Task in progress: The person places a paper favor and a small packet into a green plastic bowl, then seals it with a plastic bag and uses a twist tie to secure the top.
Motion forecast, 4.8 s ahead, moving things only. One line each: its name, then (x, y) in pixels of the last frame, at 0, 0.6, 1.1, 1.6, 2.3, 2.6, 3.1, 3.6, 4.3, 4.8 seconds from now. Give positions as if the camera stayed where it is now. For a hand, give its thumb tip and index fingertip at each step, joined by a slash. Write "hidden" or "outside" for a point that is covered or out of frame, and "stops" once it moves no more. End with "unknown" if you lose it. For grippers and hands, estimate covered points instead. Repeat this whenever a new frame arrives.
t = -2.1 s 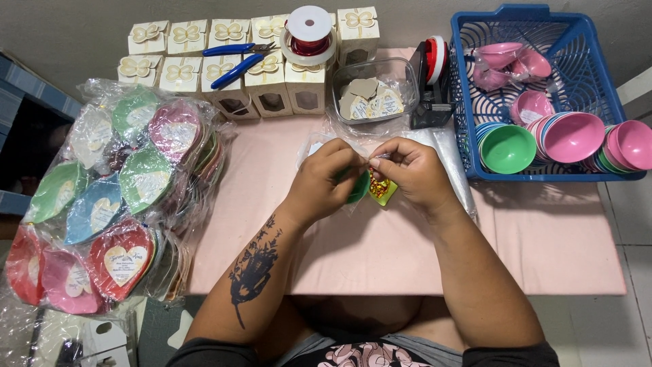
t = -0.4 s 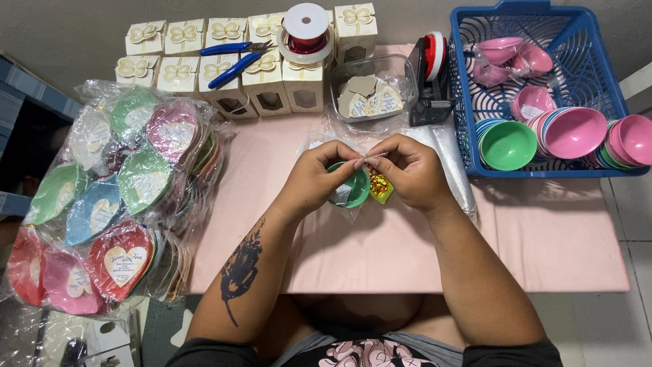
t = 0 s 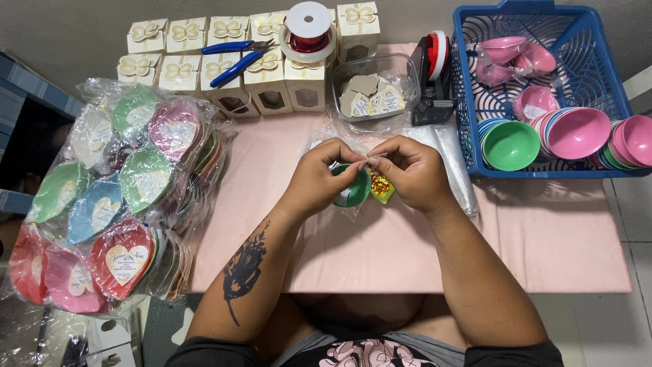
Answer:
left hand: (364, 167)/(361, 162) (357, 158)/(355, 151) (360, 160)/(359, 156) (360, 160)/(356, 164) (359, 152)/(358, 162) (361, 156)/(359, 156) (366, 166)/(366, 168) stops
right hand: (371, 159)/(371, 152) (364, 164)/(372, 130) (369, 163)/(382, 130) (371, 164)/(388, 134) (369, 159)/(377, 127) (378, 156)/(384, 120) (375, 168)/(377, 155) (372, 170)/(375, 159) (371, 168)/(376, 156) (368, 165)/(373, 150)

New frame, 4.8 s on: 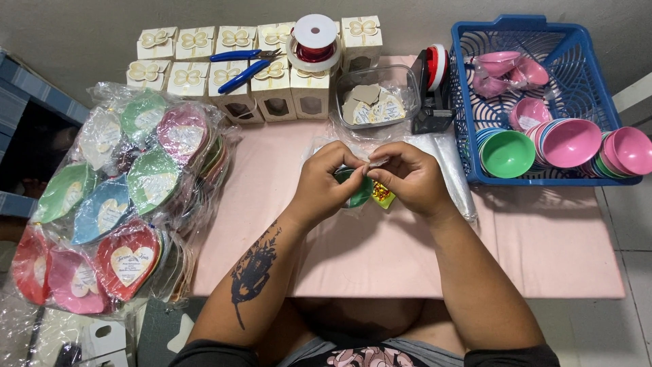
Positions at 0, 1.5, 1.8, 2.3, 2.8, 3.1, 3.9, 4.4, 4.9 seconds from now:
green bowl wrapped in clear bag: (352, 188) (345, 189) (357, 164) (367, 143) (362, 140) (401, 112) (479, 116) stops
left hand: (366, 169)/(362, 168) (329, 153)/(352, 157) (335, 162)/(343, 134) (324, 159)/(325, 119) (337, 163)/(340, 129) (341, 164)/(345, 136) (353, 173)/(357, 161) (361, 177)/(367, 170) (393, 208)/(399, 206)
right hand: (370, 172)/(374, 157) (369, 173)/(369, 179) (387, 155)/(385, 162) (398, 142)/(396, 150) (400, 142)/(393, 134) (446, 123)/(438, 113) (459, 238)/(452, 233) (439, 225)/(431, 209) (449, 225)/(445, 212)

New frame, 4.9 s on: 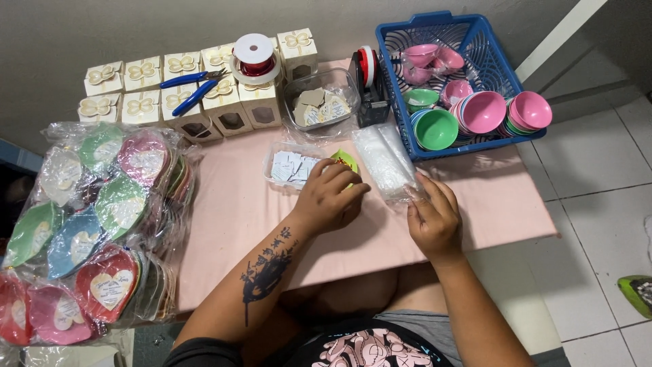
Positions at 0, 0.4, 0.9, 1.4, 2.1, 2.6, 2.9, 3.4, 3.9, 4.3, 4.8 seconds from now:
clear plastic bag: hidden hidden hidden hidden hidden (397, 166) (396, 167) (399, 170) (412, 200) (451, 214) (355, 178)
left hand: (362, 192)/(366, 189) (400, 198)/(400, 176) (393, 184)/(399, 178) (395, 186)/(400, 180) (399, 193)/(401, 185) (391, 196)/(398, 175) (392, 198)/(398, 179) (392, 197)/(396, 180) (390, 195)/(394, 182) (390, 203)/(400, 174) (365, 187)/(368, 178)
right hand: (413, 197)/(408, 187) (414, 197)/(407, 189) (410, 194)/(403, 187) (411, 189)/(406, 189) (409, 183)/(404, 183) (405, 185)/(410, 190) (413, 187)/(412, 194) (414, 194)/(415, 200) (440, 224)/(440, 225) (509, 224)/(500, 224) (405, 175)/(400, 175)

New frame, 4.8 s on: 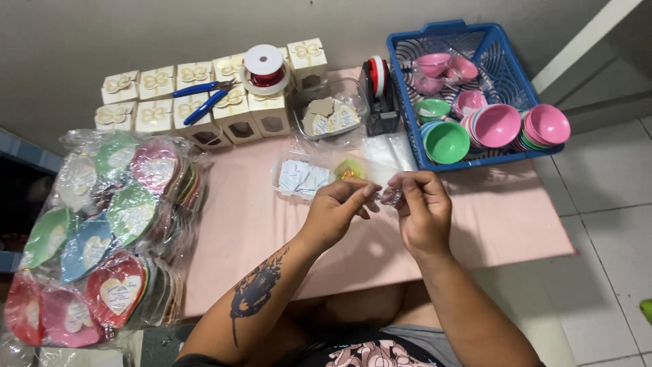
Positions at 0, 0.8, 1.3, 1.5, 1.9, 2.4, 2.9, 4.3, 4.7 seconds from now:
green plastic bowl: (447, 143) (447, 143) (447, 143) (447, 143) (447, 143) (447, 143) (445, 141) (317, 157) (318, 159)
clear plastic bag: (361, 179) (333, 169) (338, 174) (341, 174) (339, 168) (320, 169) (322, 169) (315, 164) (317, 168)
left hand: (370, 189)/(374, 180) (322, 163)/(329, 171) (332, 176)/(344, 175) (329, 171)/(338, 182) (322, 171)/(330, 183) (323, 176)/(329, 184) (325, 177)/(330, 185) (304, 158)/(306, 143) (329, 167)/(317, 145)
right hand: (411, 179)/(406, 178) (347, 172)/(345, 152) (348, 167)/(355, 141) (367, 152)/(362, 137) (394, 174)/(392, 137) (475, 149)/(479, 155) (464, 151)/(470, 158) (344, 157)/(349, 165) (342, 167)/(341, 148)

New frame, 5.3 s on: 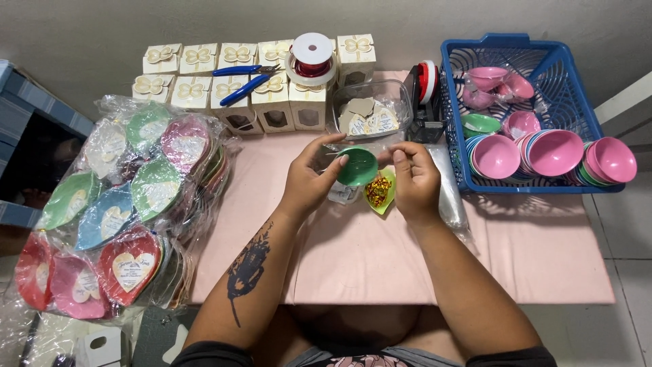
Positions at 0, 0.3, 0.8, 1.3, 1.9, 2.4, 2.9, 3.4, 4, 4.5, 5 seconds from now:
green plastic bowl: (356, 167) (352, 165) (319, 150) (314, 145) (318, 147) (313, 146) (320, 147) (337, 158) (343, 157) (349, 164) (353, 167)
clear plastic bag: (359, 161) (358, 157) (342, 142) (335, 136) (336, 139) (333, 139) (346, 139) (363, 154) (365, 156) (363, 160) (365, 163)
small white paper label: hidden hidden hidden hidden hidden (353, 173) (379, 153) (382, 152) (376, 155) (373, 160) (365, 172)
left hand: (347, 161)/(344, 135) (348, 162)/(340, 133) (319, 146)/(317, 132) (309, 134)/(306, 127) (314, 138)/(311, 130) (308, 138)/(305, 127) (309, 139)/(309, 123) (333, 148)/(331, 130) (344, 151)/(341, 133) (349, 155)/(350, 141) (350, 154)/(352, 141)
right hand: (398, 152)/(392, 150) (382, 159)/(385, 158) (385, 158)/(384, 143) (342, 194)/(337, 185) (342, 192)/(338, 182) (356, 177)/(358, 171) (393, 153)/(393, 150) (394, 156)/(401, 146) (398, 158)/(390, 142) (387, 157)/(391, 147) (378, 163)/(388, 149)

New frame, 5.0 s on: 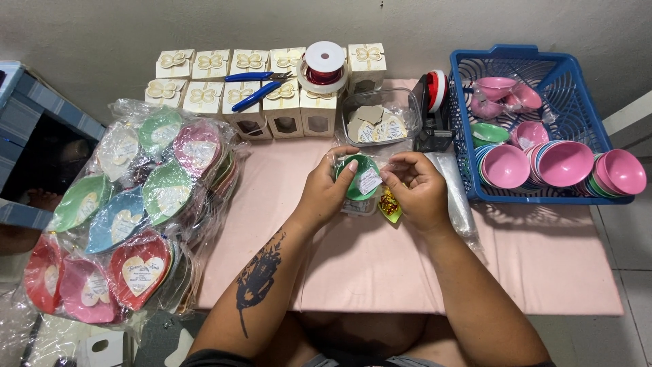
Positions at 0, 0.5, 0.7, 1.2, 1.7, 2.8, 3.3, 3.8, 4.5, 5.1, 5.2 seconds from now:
green plastic bowl: (358, 177) (354, 175) (360, 171) (355, 175) (338, 167) (348, 177) (329, 163) (333, 166) (347, 179) (353, 185) (351, 184)
clear plastic bag: (369, 172) (368, 169) (372, 166) (374, 165) (366, 162) (375, 170) (330, 143) (336, 151) (368, 168) (370, 173) (370, 174)
small white paper label: (369, 181) (358, 180) (367, 178) (354, 176) hidden hidden hidden hidden hidden hidden hidden
left hand: (354, 164)/(357, 150) (344, 157)/(346, 144) (363, 172)/(339, 134) (377, 192)/(364, 148) (347, 166)/(348, 143) (357, 174)/(366, 161) (310, 145)/(335, 138) (314, 149)/(338, 142) (359, 184)/(359, 157) (365, 192)/(366, 168) (365, 187)/(364, 169)
right hand: (382, 173)/(392, 158) (378, 177)/(392, 149) (390, 168)/(401, 145) (398, 165)/(398, 147) (395, 174)/(412, 146) (376, 182)/(379, 180) (366, 199)/(366, 180) (345, 203)/(345, 171) (365, 187)/(361, 173) (381, 178)/(389, 162) (386, 175)/(392, 159)

